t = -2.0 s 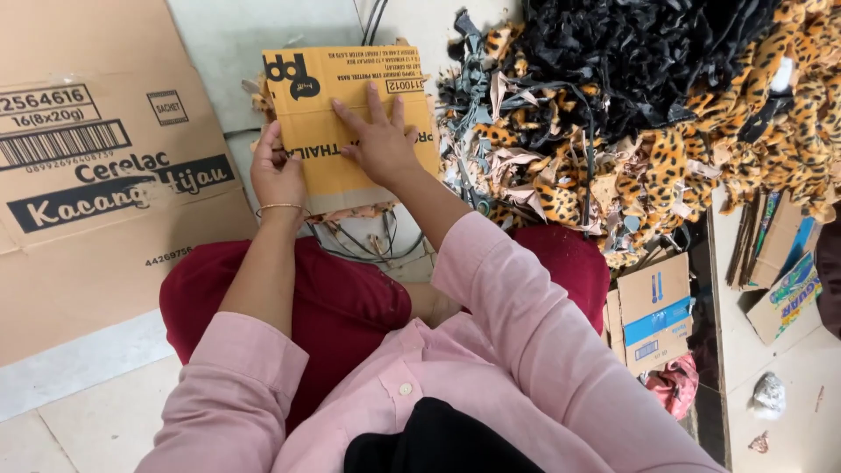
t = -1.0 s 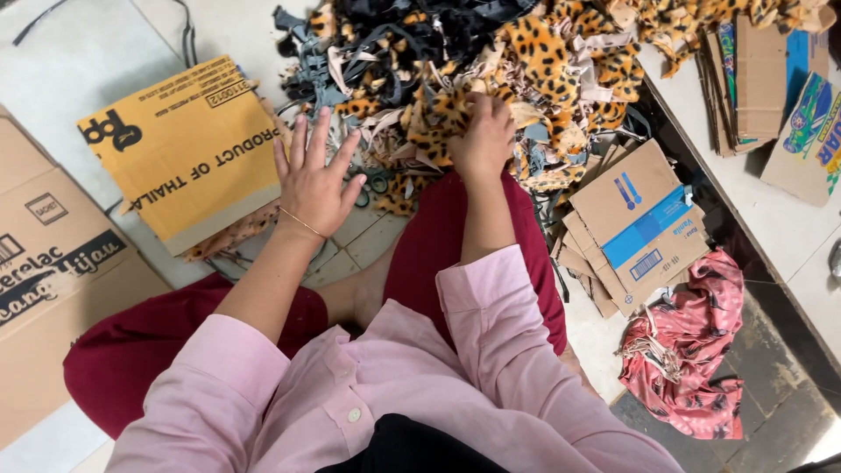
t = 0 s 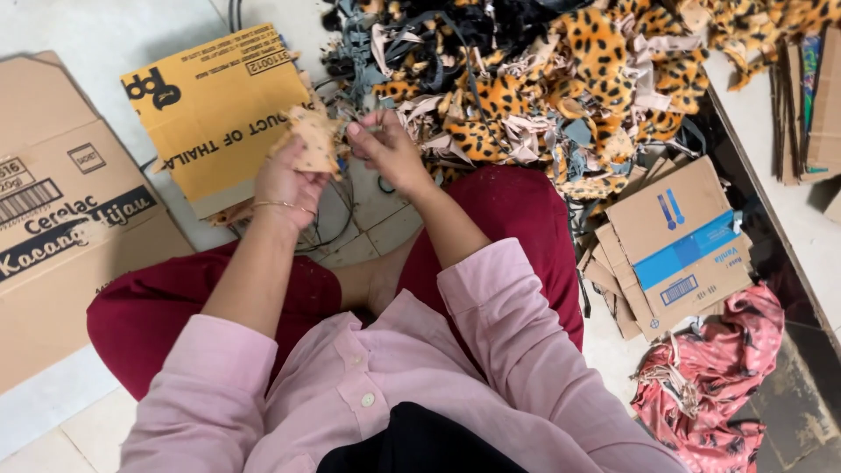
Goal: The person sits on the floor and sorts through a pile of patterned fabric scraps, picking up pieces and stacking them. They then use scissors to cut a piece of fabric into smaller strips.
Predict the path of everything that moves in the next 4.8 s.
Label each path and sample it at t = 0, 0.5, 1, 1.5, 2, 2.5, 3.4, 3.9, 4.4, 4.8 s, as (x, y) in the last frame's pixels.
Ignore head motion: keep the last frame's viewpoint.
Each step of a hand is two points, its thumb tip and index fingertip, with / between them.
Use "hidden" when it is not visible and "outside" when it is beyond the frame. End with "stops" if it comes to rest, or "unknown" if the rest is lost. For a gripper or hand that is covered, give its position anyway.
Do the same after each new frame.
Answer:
squarish leopard-print scrap: (313, 139) (304, 150) (230, 67) (244, 54) (240, 51) (250, 51) (253, 63) stops
long leopard-print scrap: hidden hidden hidden hidden hidden hidden hidden (600, 74) (538, 75) (483, 79)
left hand: (298, 136)/(299, 138) (290, 162)/(280, 145) (228, 73)/(219, 30) (235, 66)/(218, 25) (228, 62)/(190, 12) (239, 61)/(208, 9) (462, 95)/(464, 56) (498, 93)/(500, 76) (520, 61)/(517, 53) (459, 75)/(463, 52)
right hand: (349, 128)/(362, 123) (336, 140)/(351, 114) (359, 135)/(360, 124) (360, 129)/(362, 119) (361, 130)/(362, 119) (361, 131)/(362, 123) (579, 69)/(604, 62) (585, 65)/(616, 56) (495, 101)/(510, 71) (413, 145)/(404, 143)

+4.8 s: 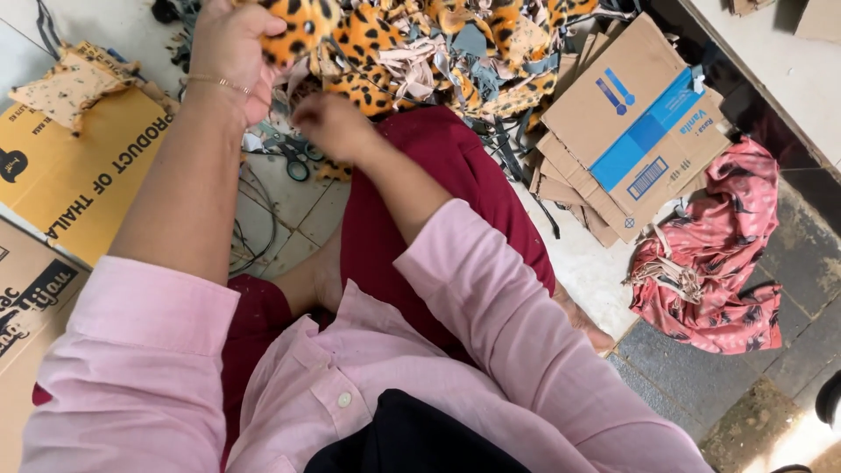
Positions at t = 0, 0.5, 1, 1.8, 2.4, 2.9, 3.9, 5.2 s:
long leopard-print scrap: (300, 26) (253, 128) (155, 136) (154, 206) (151, 208) (158, 206) stops
left hand: (281, 30)/outside (212, 117)/(211, 97) (189, 167)/(177, 128) (113, 231)/(107, 235) (104, 256)/(103, 252) (106, 256)/(101, 252) (129, 203)/(96, 191) (295, 64)/(306, 56)
right hand: (297, 123)/(289, 124) (289, 102)/(272, 97) (158, 112)/(134, 76) (212, 153)/(203, 139) (216, 142)/(213, 130) (227, 136)/(232, 127) (302, 67)/(309, 55) outside

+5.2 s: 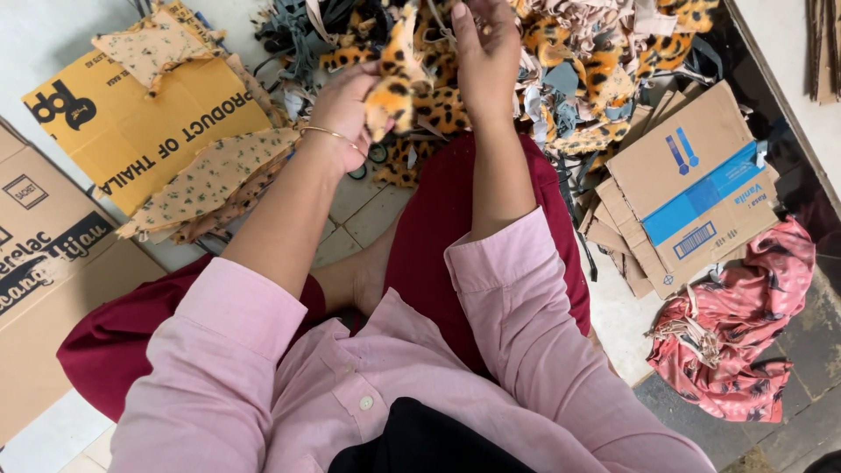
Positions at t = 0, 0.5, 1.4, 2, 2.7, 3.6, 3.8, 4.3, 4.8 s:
tapered leopard-print scrap: (394, 76) (318, 137) (123, 191) (140, 185) (141, 198) stops
long leopard-print scrap: hidden hidden hidden hidden (424, 92) (253, 118) (205, 102) (204, 127) (138, 166)
left hand: (382, 77)/(394, 70) (249, 119)/(314, 129) (131, 189)/(88, 173) (139, 191)/(92, 186) (273, 191)/(267, 174) (236, 108)/(259, 105) (196, 88)/(213, 88) (183, 144)/(167, 138) (94, 177)/(80, 181)
right hand: (460, 8)/outside (335, 108)/(339, 62) (140, 159)/(128, 146) (180, 154)/(151, 143) (424, 118)/(435, 83) (304, 126)/(300, 132) (312, 104)/(314, 136) (290, 98)/(307, 87) (234, 115)/(239, 98)

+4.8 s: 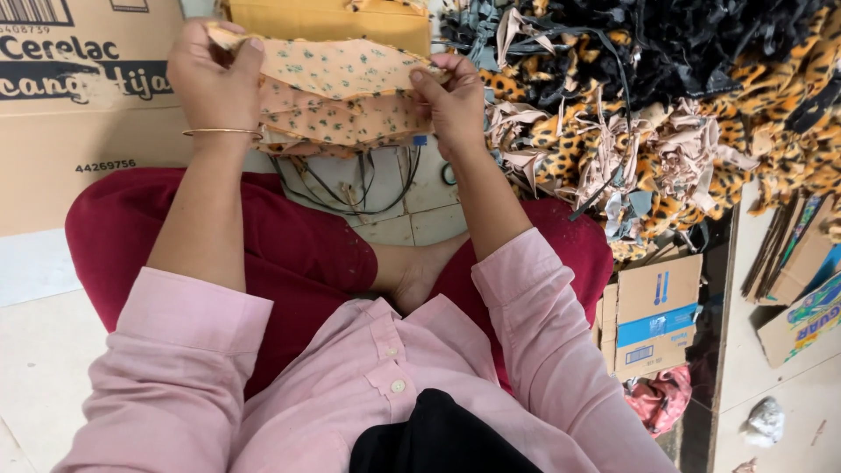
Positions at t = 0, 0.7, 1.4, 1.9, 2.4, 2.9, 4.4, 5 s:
long leopard-print scrap: (335, 67) (332, 72) (338, 73) (357, 72) (366, 71) (336, 67) stops
short leopard-print scrap: hidden hidden hidden hidden hidden (554, 130) (544, 105) (472, 69)
left hand: (253, 40)/(243, 36) (255, 58)/(231, 30) (245, 52)/(238, 31) (288, 57)/(282, 57) (317, 79)/(312, 76) (422, 97)/(412, 87) (526, 109)/(525, 115) (434, 72)/(441, 59)
right hand: (415, 72)/(430, 62) (426, 86)/(433, 69) (457, 91)/(457, 83) (453, 96)/(460, 73) (453, 83)/(462, 73) (540, 146)/(542, 145) (602, 97)/(543, 94) (482, 66)/(492, 29)

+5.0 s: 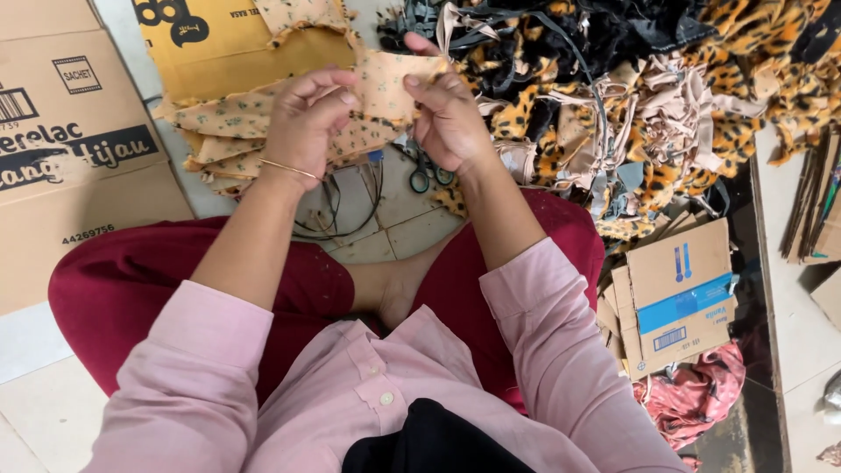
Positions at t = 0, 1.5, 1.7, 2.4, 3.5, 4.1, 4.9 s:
short leopard-print scrap: (394, 84) (333, 31) stops
long leopard-print scrap: hidden (517, 110) (522, 88) (469, 60) (175, 54) (209, 67) (179, 64)
left hand: (354, 96)/(355, 83) (448, 141)/(451, 121) (479, 117)/(476, 122) (404, 87)/(428, 116) (186, 49)/(186, 51) (182, 71)/(140, 32) (135, 83)/(109, 3)
right hand: (404, 80)/(407, 40) (529, 104)/(515, 104) (533, 63)/(528, 65) (448, 82)/(451, 70) (283, 34)/(292, 21) (297, 51)/(299, 40) (248, 88)/(241, 67)

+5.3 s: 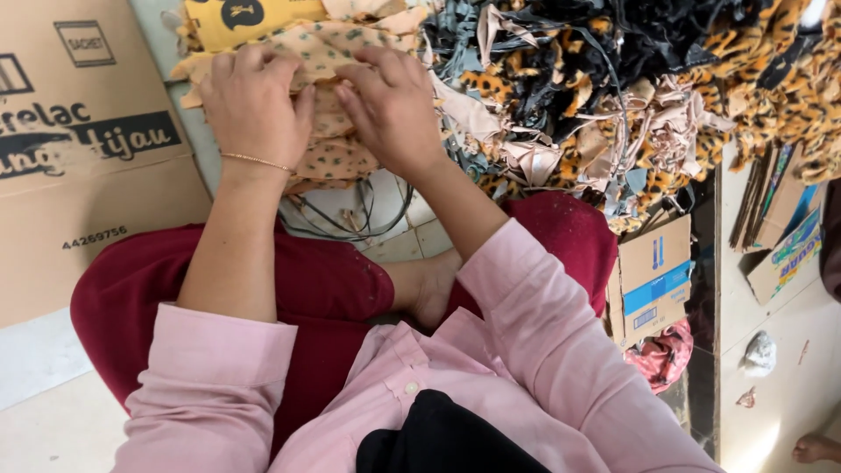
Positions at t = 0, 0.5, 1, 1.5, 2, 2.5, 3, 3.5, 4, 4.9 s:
long leopard-print scrap: (319, 50) (359, 64) stops
small leopard-print scrap: hidden (585, 133) (619, 120) (573, 136) (539, 135) (470, 135) (353, 7) (307, 1) (374, 18) (374, 18)
black furry fabric scrap: hidden hidden hidden hidden hidden (547, 96) (547, 96) (547, 96) (547, 96) (562, 110)
left hand: (309, 86)/(299, 70) (369, 111)/(373, 94) (412, 183)/(417, 173) (495, 182)/(501, 161) (504, 150)/(507, 93) (441, 122)/(428, 87) (321, 4)/outside outside (310, 24)/outside (541, 147)/(547, 111)
right hand: (337, 90)/(341, 68) (571, 138)/(576, 128) (602, 105)/(616, 104) (578, 120)/(561, 77) (598, 116)/(513, 77) (480, 127)/(481, 92) (472, 115)/(472, 97) (467, 119)/(470, 102) (481, 113)/(482, 97) (587, 107)/(603, 84)

